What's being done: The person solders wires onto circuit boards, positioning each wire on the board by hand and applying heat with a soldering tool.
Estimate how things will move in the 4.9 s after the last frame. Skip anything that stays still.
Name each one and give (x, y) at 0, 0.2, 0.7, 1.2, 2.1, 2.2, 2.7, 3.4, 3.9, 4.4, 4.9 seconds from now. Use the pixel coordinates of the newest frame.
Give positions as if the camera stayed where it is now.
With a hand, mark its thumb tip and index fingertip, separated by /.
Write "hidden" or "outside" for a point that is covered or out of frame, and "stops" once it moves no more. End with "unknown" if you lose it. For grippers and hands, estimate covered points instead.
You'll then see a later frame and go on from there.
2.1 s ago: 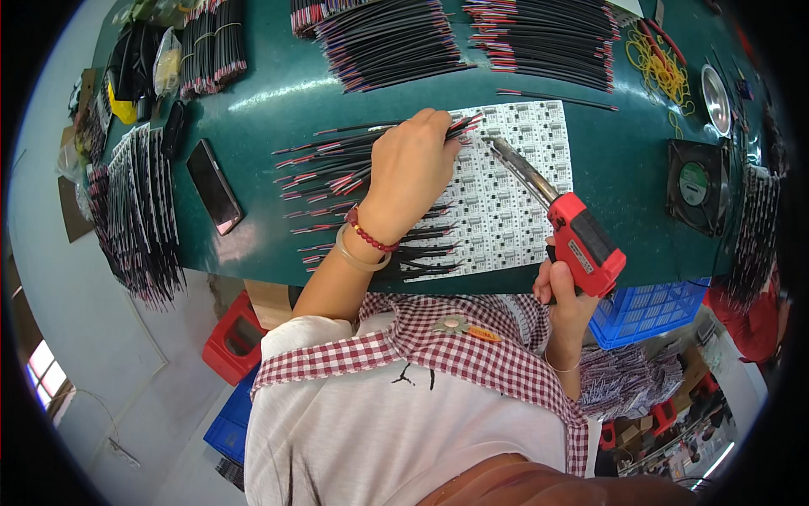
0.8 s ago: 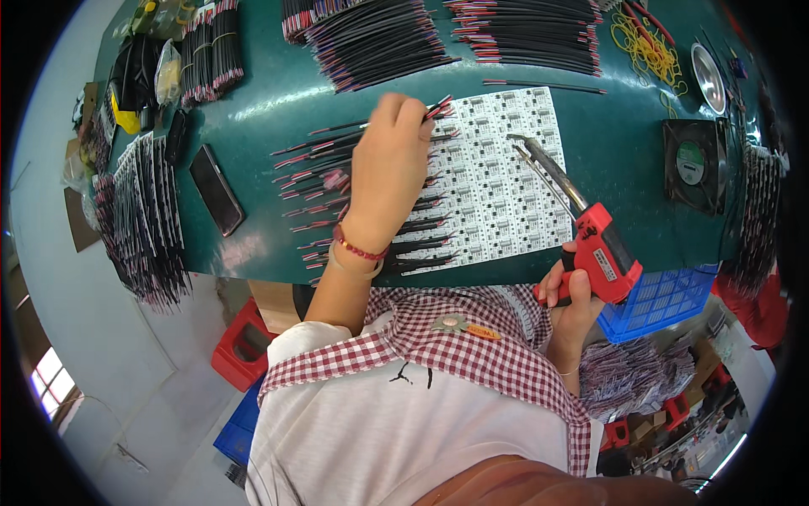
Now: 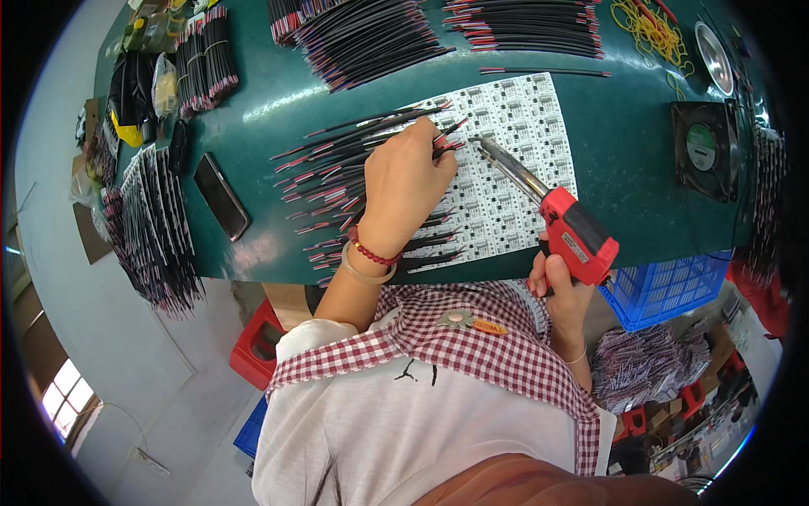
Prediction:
red soldering gun: (568, 225) (563, 227) (573, 231) (567, 233) (562, 240) (561, 241) (583, 243) (565, 241) (564, 244) (561, 247) (570, 258)
small bunch of black wires with red tips: (440, 137) (440, 136) (442, 140) (442, 139) (441, 142) (441, 142) (439, 141) (444, 165) (444, 164) stops
left hand: (446, 153)/(430, 147) (446, 153)/(431, 147) (447, 156)/(432, 148) (448, 156)/(436, 148) (447, 157)/(440, 148) (446, 158)/(439, 148) (444, 156)/(435, 146) (450, 175)/(440, 167) (451, 171)/(439, 164) stops
right hand: (550, 256)/(545, 231) (544, 256)/(539, 240) (554, 259)/(549, 240) (547, 261)/(542, 253) (541, 268)/(539, 252) (540, 269)/(538, 251) (564, 269)/(559, 242) (551, 268)/(544, 247) (547, 271)/(543, 255) (543, 274)/(539, 255) (546, 283)/(541, 262)

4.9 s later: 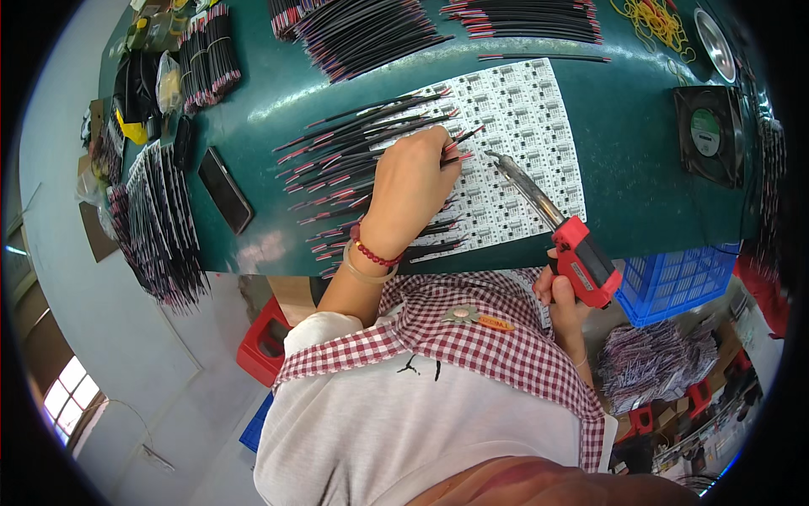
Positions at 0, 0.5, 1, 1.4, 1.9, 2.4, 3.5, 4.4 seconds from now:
red soldering gun: (578, 250) (564, 250) (580, 258) (587, 261) (572, 256) (568, 256) (564, 263) (562, 267)
small bunch of black wires with red tips: (447, 148) (447, 148) (448, 148) (439, 140) (450, 183) (452, 184) (451, 179) (454, 177)
left hand: (457, 158)/(441, 153) (460, 157)/(443, 153) (460, 158)/(443, 154) (442, 149)/(435, 138) (459, 180)/(450, 178) (458, 180)/(452, 183) (460, 174)/(450, 179) (462, 175)/(450, 177)
right hand: (553, 276)/(548, 254) (544, 276)/(538, 261) (555, 284)/(554, 254) (562, 287)/(561, 256) (554, 282)/(548, 257) (549, 283)/(544, 262) (545, 287)/(538, 288) (541, 290)/(536, 297)

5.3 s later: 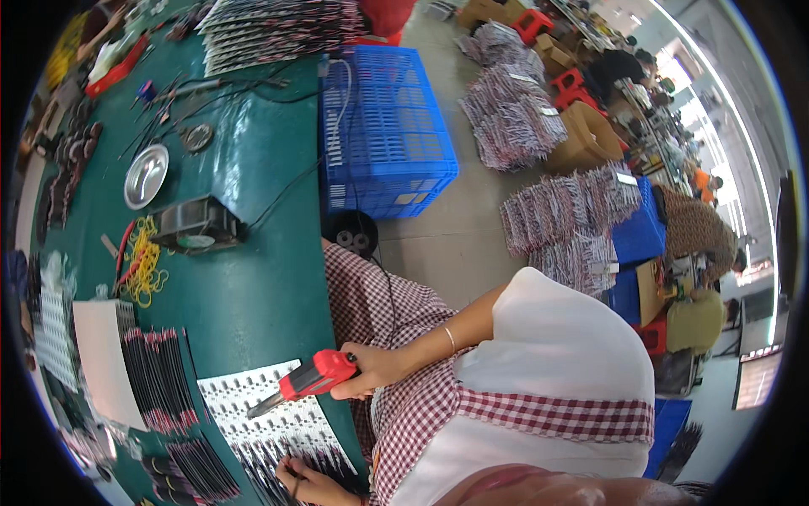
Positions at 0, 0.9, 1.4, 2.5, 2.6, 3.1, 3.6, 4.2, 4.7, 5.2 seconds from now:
red soldering gun: (313, 377) (338, 351) (351, 358) (356, 358) (356, 357) (361, 351) (361, 354) (364, 351) (375, 349) (372, 343)
small bunch of black wires with red tips: (295, 477) (303, 445) (296, 438) (295, 439) (296, 439) (296, 437) (295, 437) (295, 437) (296, 437) (286, 441)
left hand: (295, 457)/(287, 457) (304, 439)/(299, 442) (302, 435)/(302, 444) (300, 435)/(303, 444) (301, 434)/(303, 444) (302, 433)/(304, 443) (303, 434)/(303, 442) (303, 435)/(301, 440) stops
right hand: (334, 396)/(346, 394) (358, 368)/(348, 367) (368, 375)/(360, 368) (377, 375)/(383, 375) (378, 374)/(384, 374) (381, 371)/(385, 371) (381, 375)/(372, 365) (386, 371)/(392, 370) (398, 369)/(393, 365) (390, 365)/(395, 364)

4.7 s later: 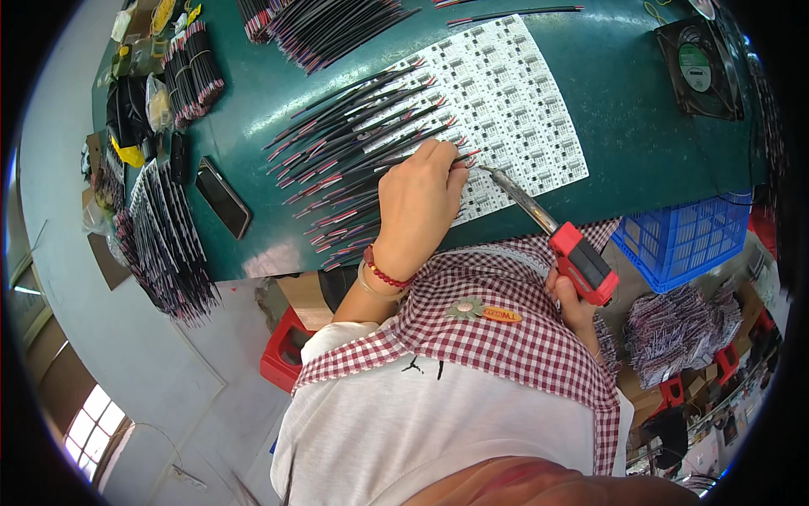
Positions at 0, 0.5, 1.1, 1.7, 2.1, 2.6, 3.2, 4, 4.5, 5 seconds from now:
red soldering gun: (573, 253) (593, 259) (579, 256) (589, 258) (581, 257) (591, 256) (585, 258) (579, 261) (587, 263) (577, 266)
small bunch of black wires with red tips: (453, 161) (449, 148) (461, 181) stops
left hand: (460, 172)/(452, 167) (457, 175)/(451, 174) (461, 181)/(456, 183) (462, 182)/(457, 184) (464, 184)/(457, 185) (468, 184)/(459, 187) (466, 183)/(459, 181) stops
right hand: (553, 281)/(551, 272) (575, 283)/(563, 280) (563, 281)/(558, 260) (568, 286)/(565, 258) (563, 284)/(558, 286) (573, 282)/(563, 280) (570, 286)/(564, 265) (563, 289)/(560, 266) (568, 290)/(564, 262) (559, 290)/(553, 292)

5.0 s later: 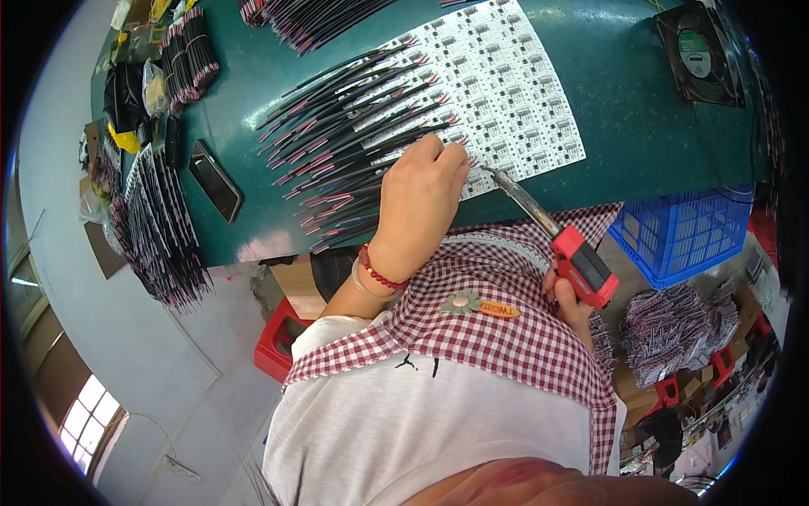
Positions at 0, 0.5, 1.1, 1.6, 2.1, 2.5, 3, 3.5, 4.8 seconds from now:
red soldering gun: (574, 256) (580, 255) (588, 247) (631, 247) (649, 244) (647, 237) (590, 232) (582, 238) (590, 256)
single black wire with red tips: outside outside outside outside outside (437, 89) (420, 189) stops
left hand: (465, 166)/(458, 165) (462, 166)/(455, 164) (456, 163)/(450, 160) (534, 1)/outside outside (505, 73)/(508, 67) (463, 172)/(455, 173) (467, 174)/(461, 174) (467, 175)/(461, 176)
right hand: (555, 279)/(549, 282) (565, 277)/(553, 279) (570, 271)/(557, 272) (614, 270)/(606, 237) (632, 266)/(623, 235) (633, 262)/(622, 230) (586, 259)/(565, 262) (570, 265)/(560, 262) (572, 283)/(558, 278)

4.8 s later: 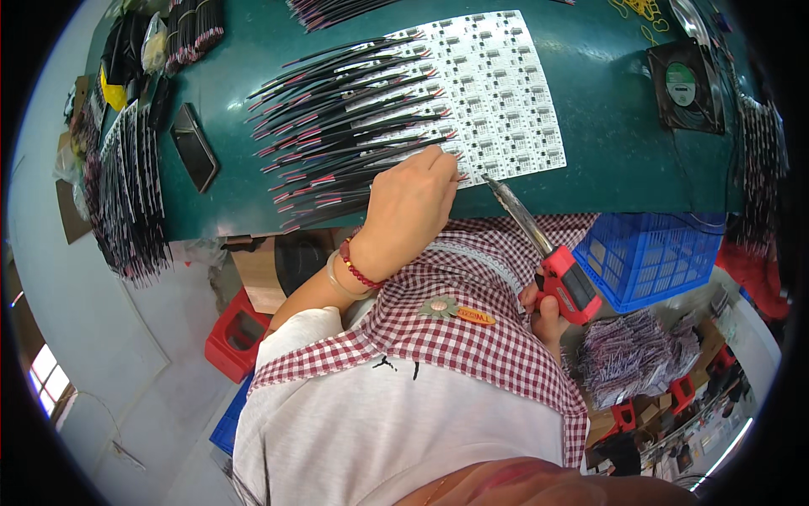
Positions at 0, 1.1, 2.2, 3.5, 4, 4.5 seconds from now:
red soldering gun: (564, 273) (557, 279) (639, 259) (547, 96) (554, 98) (555, 109)
single black wire with red tips: (404, 188) hidden (371, 207) stops
handful of black wires with red and blue tips: hidden hidden (367, 5) (415, 33) (419, 34) (422, 36)
right hand: (546, 298)/(530, 293) (537, 299)/(526, 292) (627, 282)/(615, 247) (533, 119)/(526, 131) (544, 122)/(533, 119) (547, 134)/(534, 133)

